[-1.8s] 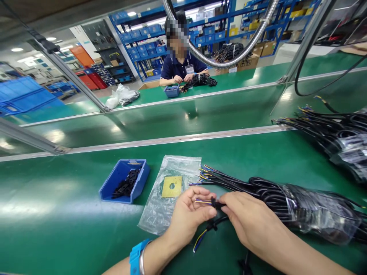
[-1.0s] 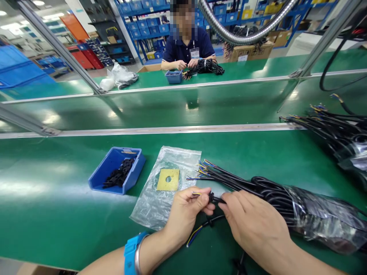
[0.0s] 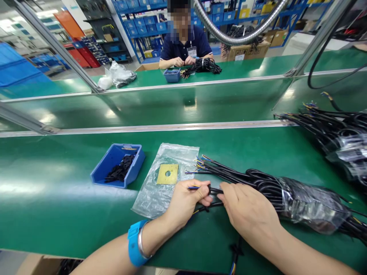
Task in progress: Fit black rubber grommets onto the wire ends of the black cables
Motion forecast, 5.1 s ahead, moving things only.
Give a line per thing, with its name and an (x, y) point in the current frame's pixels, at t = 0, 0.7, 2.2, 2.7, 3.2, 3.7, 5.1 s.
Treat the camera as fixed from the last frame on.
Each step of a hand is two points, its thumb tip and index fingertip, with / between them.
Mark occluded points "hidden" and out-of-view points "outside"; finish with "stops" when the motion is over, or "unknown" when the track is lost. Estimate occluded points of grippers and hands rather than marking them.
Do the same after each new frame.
black cable with coloured wire ends: (218, 192) (221, 198) (221, 198) (219, 197) (220, 201) (221, 201) (218, 211)
black rubber grommet: (209, 189) (216, 196) (217, 197) (214, 195) (217, 200) (218, 200) (213, 211)
left hand: (213, 187)/(211, 185) (221, 201)/(218, 191) (223, 207)/(219, 192) (216, 194)/(211, 188) (222, 206)/(217, 199) (227, 207)/(219, 201) (198, 197)/(211, 198)
right hand: (223, 193)/(221, 193) (230, 202)/(225, 207) (232, 201)/(225, 206) (228, 198)/(220, 199) (228, 201)/(223, 208) (226, 203)/(222, 210) (223, 211)/(224, 217)

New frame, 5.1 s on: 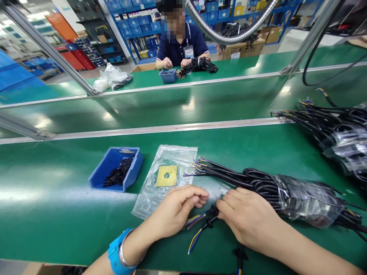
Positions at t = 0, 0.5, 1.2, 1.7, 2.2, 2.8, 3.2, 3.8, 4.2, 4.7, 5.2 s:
black cable with coloured wire ends: hidden (223, 166) (209, 202) (205, 202) (204, 212) (205, 214) (206, 212) (207, 212) (203, 215) (218, 200) (211, 203)
black rubber grommet: hidden hidden hidden hidden hidden (116, 158) (139, 177) (173, 175) (173, 178) (201, 193) (194, 198)
left hand: (197, 198)/(210, 198) (218, 228)/(224, 225) (208, 209)/(207, 191) (177, 199)/(183, 199) (129, 165)/(133, 164) (114, 157)/(116, 158) (141, 179)/(144, 171) (170, 180)/(170, 182) (168, 183)/(172, 187) (199, 195)/(194, 193) (192, 206)/(195, 190)
right hand: (223, 211)/(224, 217) (226, 192)/(217, 182) (211, 201)/(206, 200) (208, 205)/(205, 203) (209, 213)/(205, 210) (208, 213)/(206, 212) (209, 212)/(208, 212) (210, 211)/(211, 215) (209, 212)/(206, 213) (220, 201)/(207, 195) (213, 203)/(202, 199)

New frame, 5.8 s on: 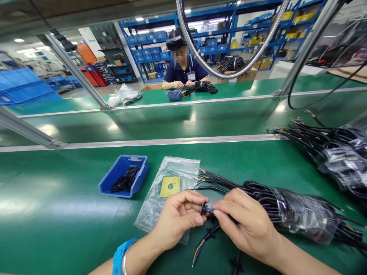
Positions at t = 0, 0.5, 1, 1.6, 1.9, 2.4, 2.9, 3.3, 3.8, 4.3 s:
black cable with coloured wire ends: (218, 211) (218, 205) (220, 210) (221, 201) (222, 206) (221, 203) (224, 208) (222, 210) (224, 206) (221, 213)
black rubber grommet: (204, 209) (211, 206) (215, 209) (212, 201) (218, 206) (218, 201) (220, 208) (221, 210) (221, 205) (218, 214)
left hand: (206, 222)/(203, 204) (213, 216)/(206, 199) (221, 218)/(216, 202) (215, 198)/(214, 197) (224, 211)/(219, 202) (226, 210)/(219, 203) (228, 216)/(220, 205) (233, 223)/(222, 209) (219, 210)/(216, 201) (212, 222)/(223, 220)
right hand: (220, 212)/(213, 211) (227, 205)/(218, 204) (224, 208)/(220, 214) (223, 203)/(219, 202) (228, 206)/(224, 214) (227, 207)/(224, 215) (233, 208)/(229, 218) (231, 210)/(227, 220) (226, 204)/(226, 213) (224, 210)/(220, 211)

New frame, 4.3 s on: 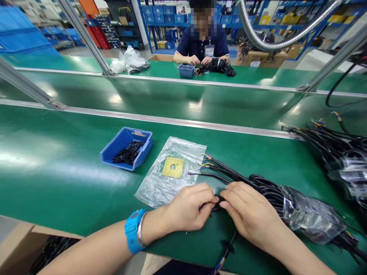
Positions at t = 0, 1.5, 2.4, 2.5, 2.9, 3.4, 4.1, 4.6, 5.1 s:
black cable with coloured wire ends: (223, 200) (207, 202) stops
black rubber grommet: (220, 200) (205, 205) (205, 205) (205, 205) (205, 205) (205, 205) (205, 205) (205, 205) hidden
black cable with coloured wire ends: hidden hidden hidden hidden (217, 197) (210, 188) (205, 187) (215, 184) (212, 186)
black rubber grommet: hidden (134, 148) (179, 172) (177, 173) (190, 168) (188, 183) (188, 184) (190, 177) (203, 183)
left hand: (213, 207)/(224, 207) (135, 150)/(129, 151) (178, 175)/(178, 178) (179, 177)/(178, 181) (192, 165)/(183, 171) (185, 187)/(187, 177) (186, 190)/(187, 179) (193, 186)/(189, 171) (204, 191)/(200, 177)
right hand: (227, 199)/(222, 198) (215, 202)/(205, 194) (218, 204)/(205, 197) (217, 205)/(206, 198) (222, 205)/(208, 195) (213, 190)/(202, 186) (207, 191)/(199, 184) (218, 189)/(214, 179) (222, 192)/(216, 185)

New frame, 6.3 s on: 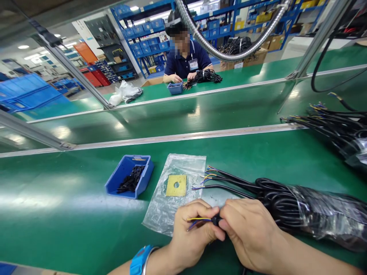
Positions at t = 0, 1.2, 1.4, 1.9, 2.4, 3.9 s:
black cable with coloured wire ends: (221, 221) (223, 209) (225, 216) (226, 210) (224, 214) (233, 217)
black rubber grommet: (216, 219) (219, 208) (222, 215) (220, 211) (218, 215) (225, 219)
left hand: (228, 234)/(220, 213) (224, 215)/(220, 205) (230, 222)/(228, 211) (217, 218)/(213, 203) (212, 216)/(209, 205) (216, 218)/(214, 197)
right hand: (225, 220)/(230, 234) (227, 210)/(224, 216) (227, 212)/(233, 228) (229, 211)/(227, 218) (226, 217)/(220, 217) (232, 186)/(232, 187)

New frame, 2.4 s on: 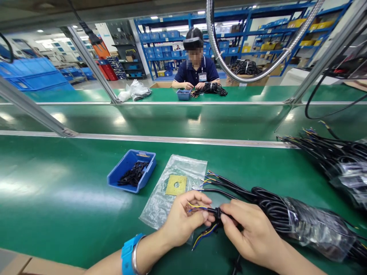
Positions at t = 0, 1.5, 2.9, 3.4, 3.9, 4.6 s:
black cable with coloured wire ends: (224, 214) (230, 218) hidden hidden hidden hidden
black rubber grommet: (218, 214) (223, 220) hidden hidden hidden hidden
black cable with coloured wire ends: hidden (226, 189) hidden (217, 226) (219, 222) (216, 211)
black rubber grommet: hidden hidden hidden (166, 175) (183, 186) (201, 200)
left hand: (214, 213)/(210, 204) (214, 218)/(213, 199) (142, 175)/(143, 178) (164, 177)/(165, 170) (180, 189)/(179, 192) (199, 201)/(193, 203)
right hand: (225, 216)/(220, 216) (232, 189)/(231, 191) unknown

